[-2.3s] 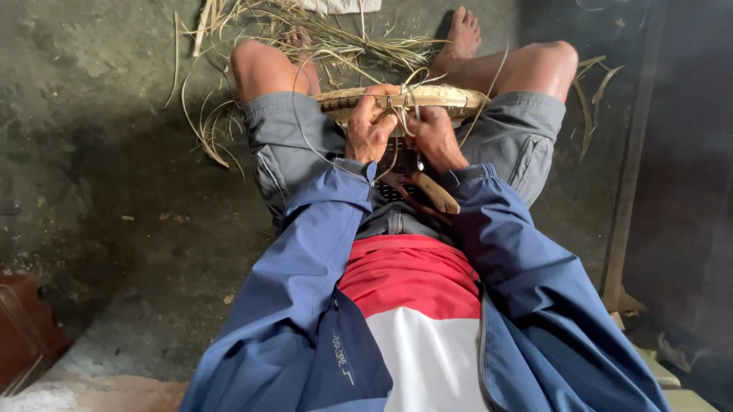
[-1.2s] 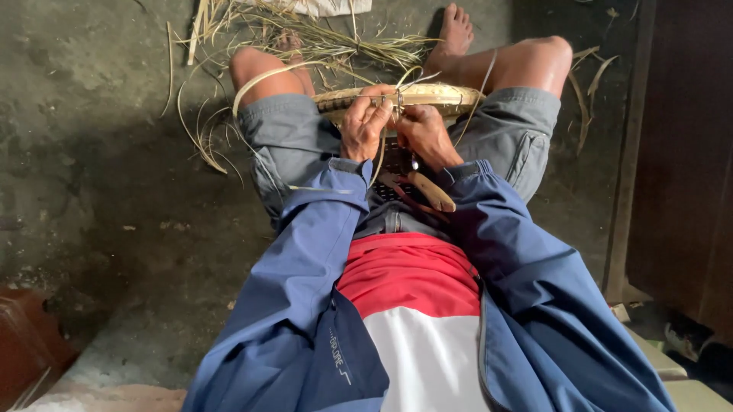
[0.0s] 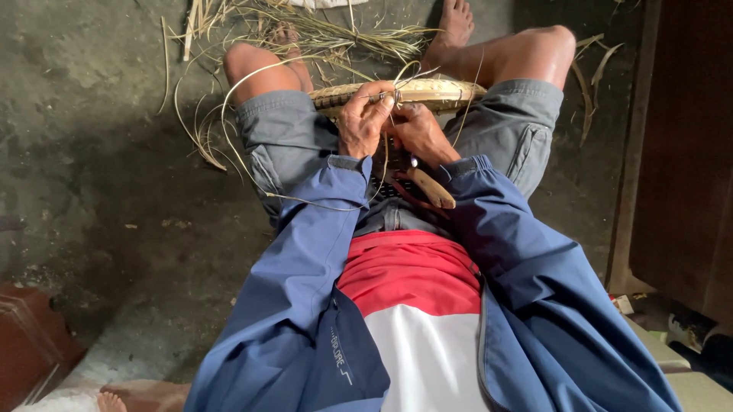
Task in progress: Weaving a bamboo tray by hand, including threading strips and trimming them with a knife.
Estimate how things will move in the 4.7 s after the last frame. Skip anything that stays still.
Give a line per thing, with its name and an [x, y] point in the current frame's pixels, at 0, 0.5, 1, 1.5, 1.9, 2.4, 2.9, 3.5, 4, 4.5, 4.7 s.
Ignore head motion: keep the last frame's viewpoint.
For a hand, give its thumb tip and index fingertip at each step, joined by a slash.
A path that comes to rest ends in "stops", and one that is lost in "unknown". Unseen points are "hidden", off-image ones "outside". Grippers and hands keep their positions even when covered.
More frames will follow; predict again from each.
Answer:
round woven bamboo tray: [399, 97] [397, 98] [396, 98] [397, 97] [394, 101] [393, 109] [394, 108] [401, 104] [390, 109] stops
long thin bamboo binding strip: [231, 143] [231, 146] [232, 146] [234, 146] [237, 149] [238, 153] [219, 143] [338, 111] [262, 163] [320, 125] [323, 147]
red-handled pliers: [410, 195] [410, 195] [410, 195] [410, 195] [410, 195] [410, 195] [410, 195] [409, 194] [415, 194] [501, 177] [502, 132]
left hand: [390, 97]/[391, 88] [395, 105]/[392, 89] [386, 104]/[390, 88] [391, 98]/[393, 84] [384, 109]/[389, 91] [383, 118]/[374, 102] [394, 122]/[384, 114] [397, 123]/[394, 108] [390, 126]/[390, 121] [386, 116]/[389, 122] [388, 113]/[392, 112]
right hand: [382, 131]/[384, 136] [388, 133]/[385, 133] [388, 136]/[382, 131] [400, 126]/[387, 129] [396, 138]/[390, 137] [387, 145]/[392, 145] [418, 142]/[411, 137] [428, 214]/[427, 192] [417, 203]/[423, 196] [527, 208]/[522, 199] [478, 192]/[474, 171]

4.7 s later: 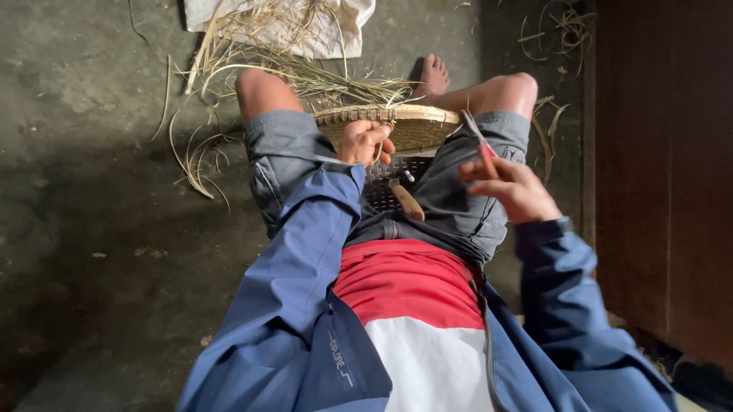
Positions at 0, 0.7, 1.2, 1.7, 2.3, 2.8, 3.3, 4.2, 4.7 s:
long thin bamboo binding strip: [326, 158] [320, 137] [316, 140] [318, 140] [310, 129] [315, 127] [319, 134] stops
red-handled pliers: [482, 149] [432, 151] [418, 143] [405, 134] [401, 128] [410, 128] [407, 133] [408, 135] [415, 143]
left hand: [387, 129]/[389, 130] [383, 110]/[387, 113] [379, 108]/[383, 109] [381, 111]/[385, 111] [378, 112]/[382, 112] [382, 114]/[386, 114] [380, 120]/[381, 121] stops
right hand: [468, 191]/[463, 175] [436, 180]/[446, 179] [415, 155]/[413, 162] [399, 158]/[402, 159] [394, 163]/[391, 152] [405, 162]/[395, 147] [404, 170]/[397, 157] [401, 170]/[396, 158] [412, 174]/[406, 162]

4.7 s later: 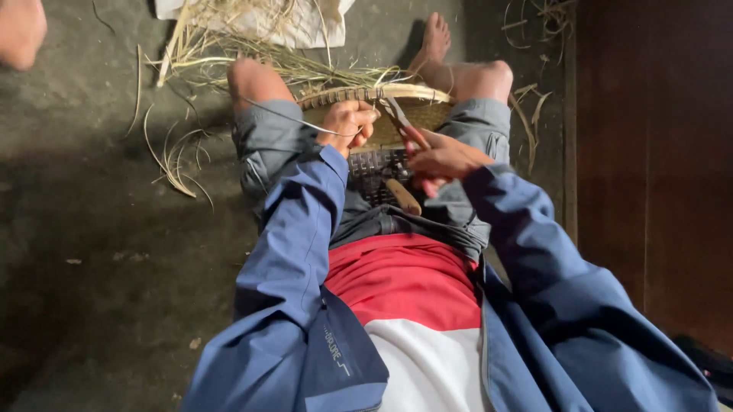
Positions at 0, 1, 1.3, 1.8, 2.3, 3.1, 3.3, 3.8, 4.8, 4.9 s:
round woven bamboo tray: [378, 112] [379, 109] [378, 108] [381, 108] [387, 107] [381, 100] [377, 93] [384, 95] stops
long thin bamboo binding strip: [314, 126] [315, 120] [317, 128] [345, 146] [353, 132] [377, 56] [379, 47] [376, 62] [379, 60] [384, 63]
red-handled pliers: [409, 135] [413, 213] stops
left hand: [374, 114]/[376, 115] [380, 114]/[382, 116] [379, 118]/[378, 118] [369, 103]/[367, 111] [374, 97]/[365, 91] [372, 89]/[366, 88] [378, 84]/[364, 83] [380, 80]/[370, 70] [382, 86]/[372, 86] [382, 89]/[374, 87]
right hand: [410, 167]/[402, 155] [409, 148]/[416, 142] [353, 141]/[353, 138] [381, 155]/[388, 160] [404, 156]/[397, 156] [394, 42]/[373, 36] [377, 13]/[377, 17] [399, 76]/[397, 74] [381, 78]/[387, 80] [393, 67]/[400, 69]

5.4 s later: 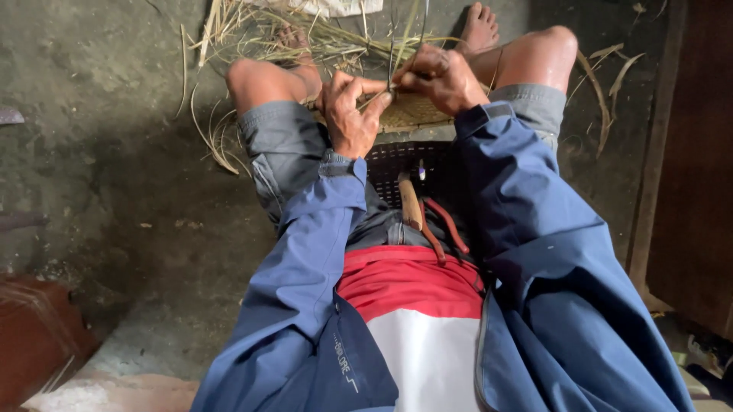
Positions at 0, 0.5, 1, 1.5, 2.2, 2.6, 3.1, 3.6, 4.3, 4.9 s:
long thin bamboo binding strip: [403, 44] [419, 44] [419, 38] [428, 42] [429, 35] [419, 33] [430, 49] [420, 49] [435, 53] [421, 60]
left hand: [389, 96]/[381, 93] [387, 96]/[382, 90] [392, 93]/[381, 90] [389, 94]/[381, 88] [400, 96]/[389, 93] [395, 98]/[382, 88] [404, 99]/[391, 88] [396, 100]/[383, 86] stops
right hand: [400, 79]/[401, 83] [493, 22]/[475, 26] [405, 77]/[398, 76] [503, 14]/[498, 24] [409, 68]/[412, 81] [412, 63]/[410, 73] [426, 55]/[426, 62] [434, 61]/[426, 47] [522, 15]/[506, 23] [420, 54]/[410, 78]

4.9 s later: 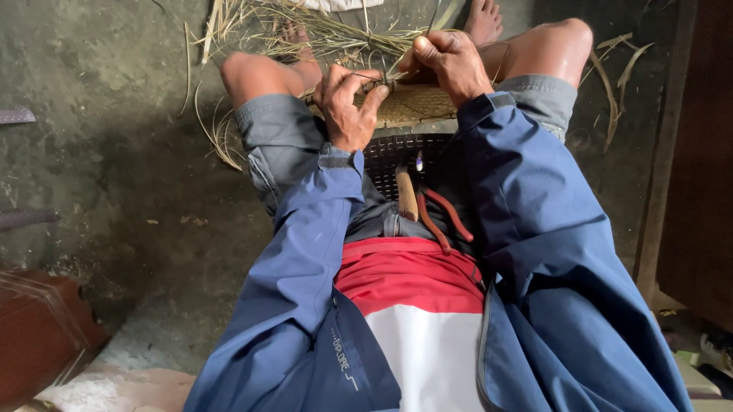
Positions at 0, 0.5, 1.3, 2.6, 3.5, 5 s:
round woven bamboo tray: [399, 100] [397, 97] [401, 97] [383, 107] [371, 110] [377, 110]
long thin bamboo binding strip: [415, 46] [424, 29] [416, 57] [387, 83] [406, 39] [417, 84]
left hand: [387, 85]/[376, 79] [385, 81]/[373, 72] [395, 84]/[389, 75] [361, 112]/[375, 72] [378, 93]/[376, 92] [384, 98]/[381, 93]
right hand: [412, 39]/[404, 64] [502, 5]/[489, 30] [422, 24]/[421, 56] [390, 82]/[384, 69] [434, 15]/[420, 18] outside

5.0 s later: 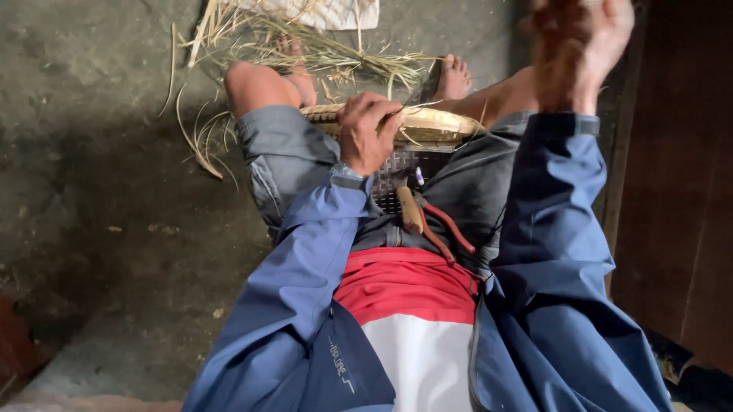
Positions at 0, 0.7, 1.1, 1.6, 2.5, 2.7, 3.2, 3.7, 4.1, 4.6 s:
long thin bamboo binding strip: [441, 102] [410, 108] [451, 75] [441, 67] [426, 94] [431, 90] [421, 98] stops
left hand: [401, 113]/[398, 108] [404, 115]/[398, 113] [408, 115]/[401, 112] [403, 115]/[397, 113] [390, 116]/[388, 112] [393, 125]/[391, 121] [384, 110]/[380, 112] [391, 113]/[383, 117] [387, 114]/[379, 116] [391, 131]/[400, 117]
right hand: outside [403, 98]/[407, 101] [489, 37]/[502, 55] [411, 85]/[413, 95] [414, 95]/[422, 108] [414, 96]/[424, 107] [407, 99]/[420, 109] [410, 98]/[422, 106] [408, 98]/[422, 109] [415, 100]/[425, 110]

